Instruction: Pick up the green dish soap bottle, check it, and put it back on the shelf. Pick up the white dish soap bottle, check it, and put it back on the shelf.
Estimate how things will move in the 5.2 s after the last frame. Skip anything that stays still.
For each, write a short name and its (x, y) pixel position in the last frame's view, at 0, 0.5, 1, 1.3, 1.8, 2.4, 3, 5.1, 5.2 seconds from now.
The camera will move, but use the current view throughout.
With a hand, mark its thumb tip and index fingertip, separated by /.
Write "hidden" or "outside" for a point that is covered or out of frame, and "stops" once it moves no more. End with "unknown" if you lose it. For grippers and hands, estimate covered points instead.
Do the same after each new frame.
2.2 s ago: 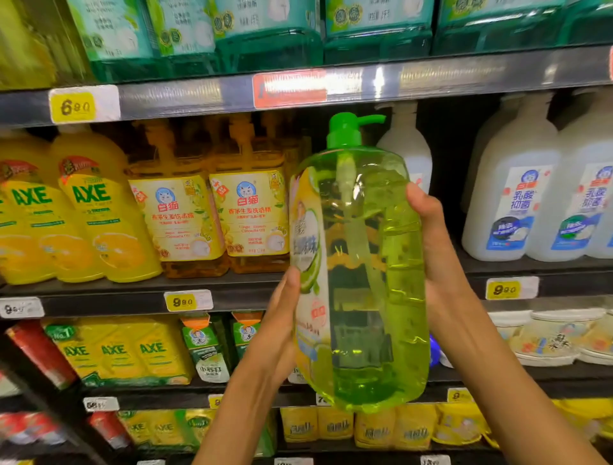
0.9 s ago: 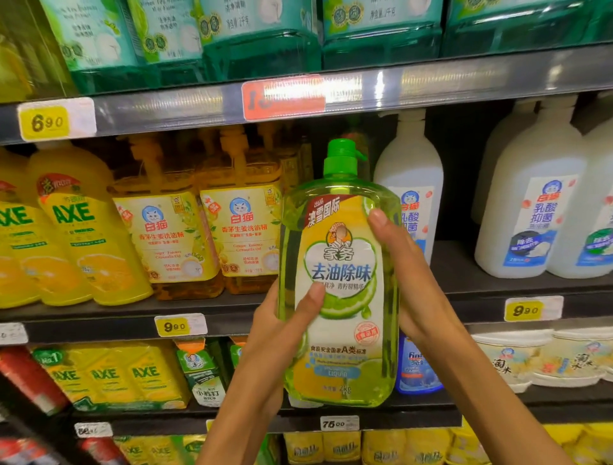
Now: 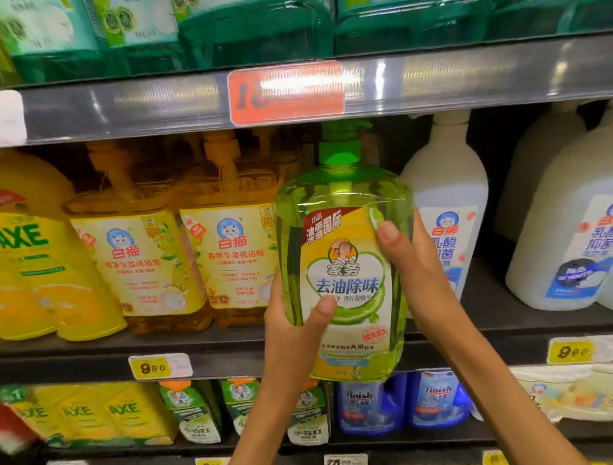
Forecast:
green dish soap pump bottle: (343, 264) (353, 252) (348, 243) (344, 235) stops
white dish soap pump bottle: (445, 211) (445, 211) (445, 211) (445, 211) (445, 211) (500, 228) outside outside outside
left hand: (335, 300)/(314, 264) (362, 294)/(305, 257) (347, 277)/(285, 242) (343, 296)/(291, 248) (339, 316)/(317, 268) (503, 313)/(427, 257) (597, 372)/(486, 308) unknown
right hand: (371, 229)/(366, 192) (399, 215)/(391, 199) (371, 213)/(400, 177) (363, 229)/(383, 192) (484, 205)/(497, 182) (467, 213)/(464, 203) outside/(589, 232) outside outside

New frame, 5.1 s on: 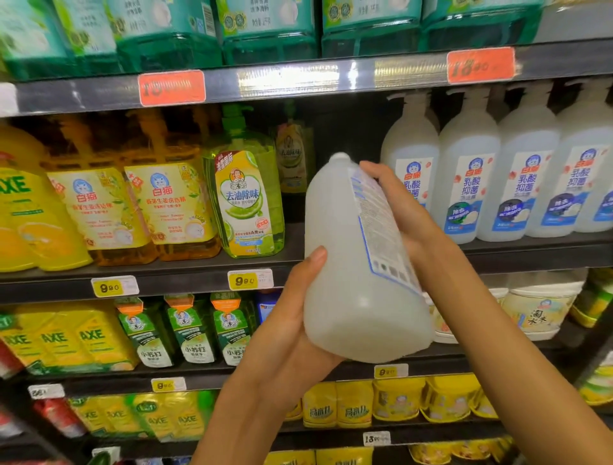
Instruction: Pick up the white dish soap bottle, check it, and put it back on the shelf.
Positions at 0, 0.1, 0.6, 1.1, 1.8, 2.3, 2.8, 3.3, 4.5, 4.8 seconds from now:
white dish soap pump bottle: (362, 259) (346, 240) (356, 228) (349, 197) (332, 191) (337, 191) (335, 209) (329, 226) (342, 252) (344, 242)
left hand: (339, 257)/(384, 251) (350, 268)/(355, 247) (319, 249)/(357, 251) (348, 279)/(326, 234) (311, 255)/(319, 238) (322, 230)/(323, 222) (312, 247)/(338, 238) (289, 243)/(326, 247) (298, 239)/(354, 239) (323, 255)/(353, 249)
right hand: (354, 165)/(356, 186) (356, 148)/(330, 169) (400, 155)/(347, 160) (365, 197)/(349, 158) (364, 179)/(344, 143) (327, 160)/(338, 133) (370, 140)/(333, 149) (362, 155)/(339, 145) (344, 190)/(336, 209) (351, 166)/(342, 179)

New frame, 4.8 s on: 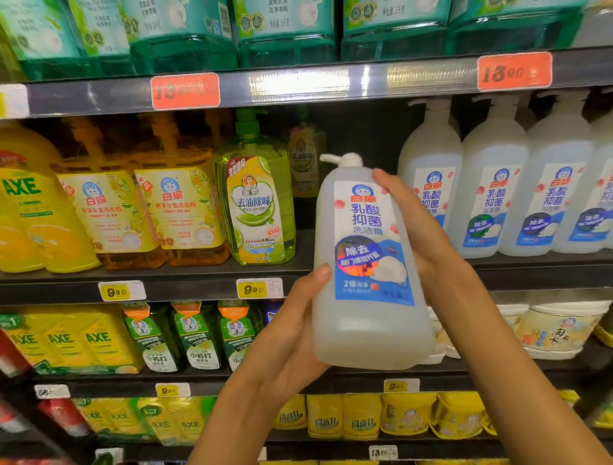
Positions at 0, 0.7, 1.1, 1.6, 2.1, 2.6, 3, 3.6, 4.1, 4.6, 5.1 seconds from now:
white dish soap pump bottle: (367, 264) (381, 230) (365, 225) (352, 204) (355, 190) (357, 185) (360, 186) (366, 189) (377, 186) stops
white dish soap pump bottle: (430, 173) (430, 173) (430, 173) (430, 173) (430, 173) (430, 173) (430, 173) (461, 167) (531, 164) (570, 176) outside
left hand: (345, 278)/(374, 268) (374, 318)/(342, 239) (368, 310)/(340, 245) (361, 247)/(343, 220) (360, 240)/(344, 207) (359, 239)/(342, 205) (363, 241)/(348, 205) (372, 237)/(349, 200) (364, 216)/(333, 193) (459, 256)/(418, 218) (494, 279)/(453, 259)
right hand: (371, 177)/(362, 190) (391, 260)/(385, 187) (364, 237)/(376, 166) (348, 156)/(356, 155) (352, 161)/(364, 157) (357, 170)/(370, 167) (364, 182)/(387, 156) (408, 147)/(430, 155) (416, 174)/(447, 129) (460, 166)/(491, 124) (602, 141)/(509, 136)

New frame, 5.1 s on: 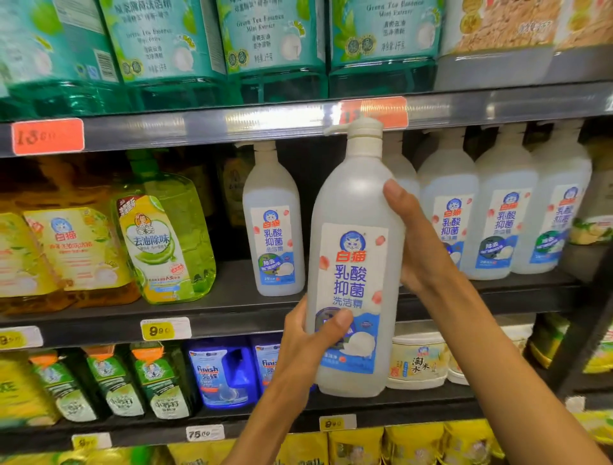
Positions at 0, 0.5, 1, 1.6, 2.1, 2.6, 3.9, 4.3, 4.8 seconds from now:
white dish soap pump bottle: (356, 264) (345, 263) (351, 267) (351, 274) (329, 285) (349, 296) (361, 312) (350, 280) (360, 257)
left hand: (345, 324)/(332, 298) (306, 300)/(333, 290) (335, 289)/(341, 287) (318, 304)/(340, 289) (307, 312)/(337, 304) (316, 302)/(336, 289) (315, 303)/(360, 306) (347, 351)/(335, 303) (345, 338)/(326, 280)
right hand: (382, 195)/(349, 180) (385, 170)/(349, 167) (358, 185)/(362, 181) (374, 185)/(359, 184) (350, 195)/(342, 175) (368, 197)/(351, 197) (358, 216)/(350, 228) (373, 201)/(356, 188) (357, 289)/(362, 192)

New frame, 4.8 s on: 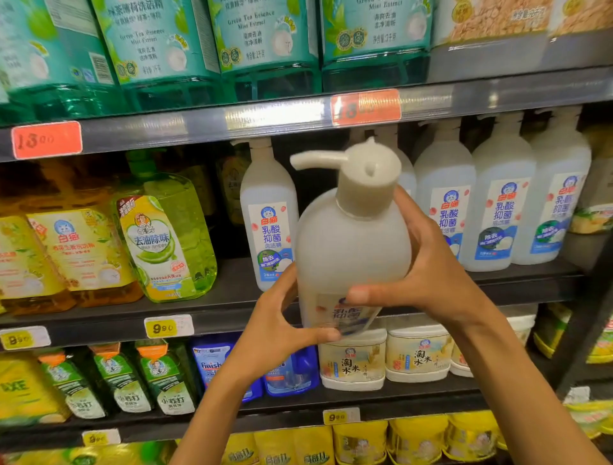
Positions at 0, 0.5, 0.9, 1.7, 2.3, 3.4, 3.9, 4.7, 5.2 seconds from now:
white dish soap pump bottle: (352, 249) (350, 239) (338, 242) (335, 260) (332, 240) (330, 219) (326, 214) (323, 212) (326, 209)
left hand: (341, 331)/(322, 274) (328, 316)/(308, 262) (300, 285)/(321, 278) (297, 278)/(332, 279) (326, 275)/(328, 266) (322, 251)/(306, 253) (275, 229)/(264, 216) (270, 233)/(259, 217) (271, 230)/(264, 217)
right hand: (348, 280)/(352, 185) (352, 236)/(368, 158) (330, 207)/(361, 167) (355, 202)/(330, 207) (328, 196)/(337, 180) (332, 204)/(353, 171) (322, 208)/(352, 171) (318, 211)/(349, 174) (319, 213)/(351, 174)

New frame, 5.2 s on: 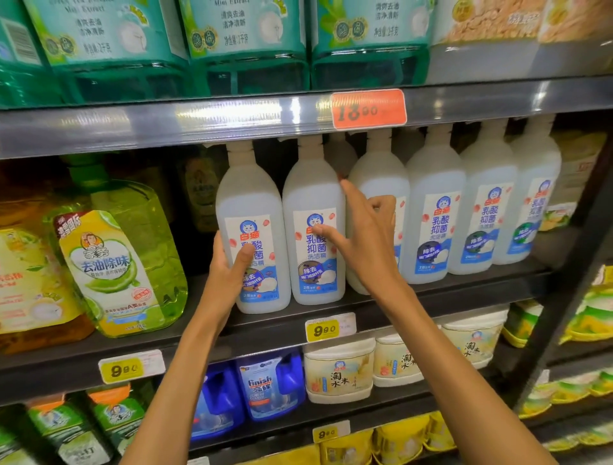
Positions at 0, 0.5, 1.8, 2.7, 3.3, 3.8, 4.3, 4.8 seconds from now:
white dish soap pump bottle: (380, 201) (384, 212) (480, 274) (454, 286) (456, 300) (466, 302) (456, 289) (477, 275)
left hand: (256, 246)/(244, 229) (347, 225)/(317, 185) (449, 283)/(442, 276) (419, 301)/(430, 300) (396, 277)/(442, 274) (431, 277)/(469, 281) (497, 318)/(419, 271) (468, 313)/(442, 290)
right hand: (310, 224)/(342, 180) (357, 171)/(386, 188) (483, 162)/(432, 166) (454, 185)/(425, 197) (419, 202)/(407, 216) (413, 206)/(401, 220) (437, 214)/(407, 211) (482, 191)/(440, 202)

